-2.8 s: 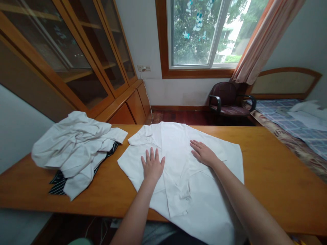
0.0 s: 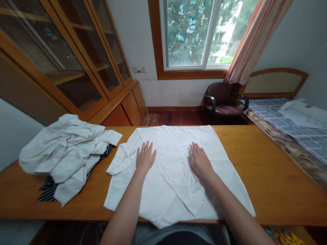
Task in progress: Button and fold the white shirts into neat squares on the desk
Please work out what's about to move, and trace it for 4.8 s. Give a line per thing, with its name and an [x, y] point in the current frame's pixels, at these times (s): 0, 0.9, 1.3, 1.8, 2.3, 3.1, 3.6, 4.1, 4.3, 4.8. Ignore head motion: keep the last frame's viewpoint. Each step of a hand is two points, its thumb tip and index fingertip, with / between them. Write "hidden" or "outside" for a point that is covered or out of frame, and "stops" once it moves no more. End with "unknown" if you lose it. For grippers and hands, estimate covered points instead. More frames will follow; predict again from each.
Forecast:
white shirt: [176, 170] [180, 178] [179, 177] [179, 177] [180, 177] [179, 175] [180, 174] [180, 169] [178, 167] [178, 166]
left hand: [155, 151]/[152, 143] [165, 141]/[164, 135] [166, 136]/[164, 130] [168, 135]/[167, 129] [151, 136]/[146, 131] [167, 166]/[167, 156] [166, 166]/[167, 155] [164, 160]/[165, 150] [163, 157]/[165, 148] [162, 157]/[164, 149]
right hand: [191, 154]/[190, 146] [177, 166]/[175, 156] [177, 167]/[175, 156] [178, 167]/[175, 156] [180, 165]/[178, 155] [186, 159]/[186, 149] [208, 158]/[207, 150] [203, 152]/[203, 146] [181, 163]/[181, 152] [196, 169]/[192, 160]

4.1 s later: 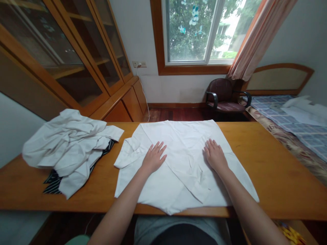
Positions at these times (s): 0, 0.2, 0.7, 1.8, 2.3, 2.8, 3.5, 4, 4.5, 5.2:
left hand: [166, 155]/[167, 146] [165, 153]/[167, 144] [164, 152]/[166, 144] [184, 174]/[189, 164] [187, 184]/[194, 176] [191, 195]/[201, 188] [167, 161]/[171, 156] [152, 153]/[152, 145] [134, 154]/[136, 149] [125, 158]/[116, 149]
right hand: [205, 148]/[205, 142] [183, 158]/[182, 148] [198, 164]/[194, 156] [198, 163]/[199, 166] [197, 164]/[199, 166] [198, 162]/[196, 160] [194, 160]/[191, 154] [196, 162]/[192, 155] stops

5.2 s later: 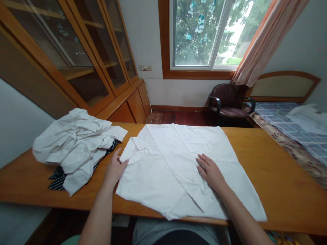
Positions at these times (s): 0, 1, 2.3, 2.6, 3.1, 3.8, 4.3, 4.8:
white shirt: [186, 170] [192, 171] [191, 174] [192, 176] [190, 177] stops
left hand: [127, 159]/[120, 149] [156, 170]/[160, 162] [149, 160]/[153, 158] [152, 139]/[152, 132] [153, 128]/[154, 124] [153, 127]/[154, 124] [161, 135]/[160, 132] [164, 136]/[163, 130]
right hand: [198, 166]/[195, 160] [199, 166]/[195, 160] [186, 168]/[182, 168] [187, 169]/[182, 169] [187, 170]/[182, 169] stops

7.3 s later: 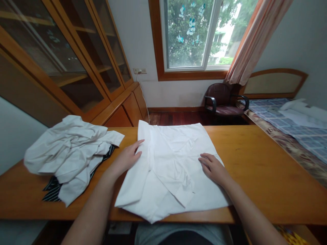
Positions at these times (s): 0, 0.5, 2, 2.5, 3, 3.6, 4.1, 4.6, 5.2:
white shirt: [174, 170] [187, 170] [189, 169] [189, 169] [188, 169] [190, 167] [193, 170] [186, 173] [176, 182]
left hand: [140, 152]/[144, 141] [178, 162]/[181, 155] [163, 162]/[165, 153] [166, 165]/[168, 154] [169, 169]/[171, 157] [171, 173]/[174, 160] [187, 197]/[194, 182] [179, 210]/[187, 194] [162, 135]/[164, 134]
right hand: [203, 164]/[198, 160] [204, 164]/[198, 160] [176, 144]/[174, 138] [177, 146]/[177, 134] [177, 143]/[178, 134] [179, 140]/[177, 129] [179, 139]/[182, 129] [193, 146]/[189, 142] [187, 157]/[183, 150]

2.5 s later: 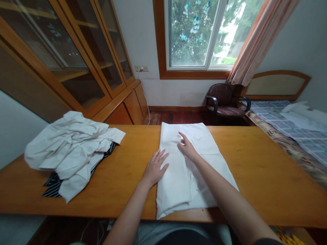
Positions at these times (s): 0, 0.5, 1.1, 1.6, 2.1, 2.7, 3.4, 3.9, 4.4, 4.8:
white shirt: [190, 169] [190, 169] [191, 166] [194, 170] [187, 173] [176, 181] [176, 180] stops
left hand: [167, 164]/[169, 153] [170, 168]/[172, 156] [172, 172]/[175, 159] [189, 196]/[195, 182] [180, 209]/[188, 193] [164, 134]/[166, 133] [167, 131]/[165, 131] stops
right hand: [178, 145]/[179, 133] [179, 142]/[180, 133] [180, 139]/[179, 128] [181, 138]/[184, 128] [194, 146]/[191, 141] [188, 157]/[184, 149] [188, 157]/[184, 150] [188, 157]/[184, 150] [174, 180]/[175, 182] [171, 188]/[175, 192]

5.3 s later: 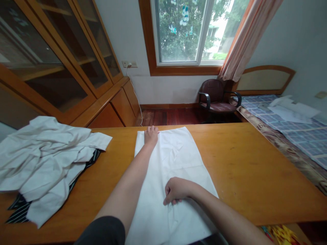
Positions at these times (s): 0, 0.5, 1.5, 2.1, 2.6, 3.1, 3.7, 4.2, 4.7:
white shirt: [170, 182] [169, 183] [167, 184] [168, 183] [167, 177] [164, 174] [164, 174] [161, 174] [179, 175]
left hand: [159, 131]/[158, 131] [159, 144]/[160, 138] [159, 140]/[161, 135] [147, 154]/[147, 146] [145, 147]/[146, 140] [138, 148]/[137, 141] [134, 163]/[128, 151] [138, 155]/[139, 139] [182, 159]/[188, 153]
right hand: [166, 207]/[171, 204] [164, 182]/[160, 175] [163, 197]/[157, 181] [159, 171]/[157, 157] [185, 160]/[182, 151] [188, 161]/[185, 152] [188, 162]/[186, 153] [188, 164]/[184, 156] [189, 163]/[184, 155]

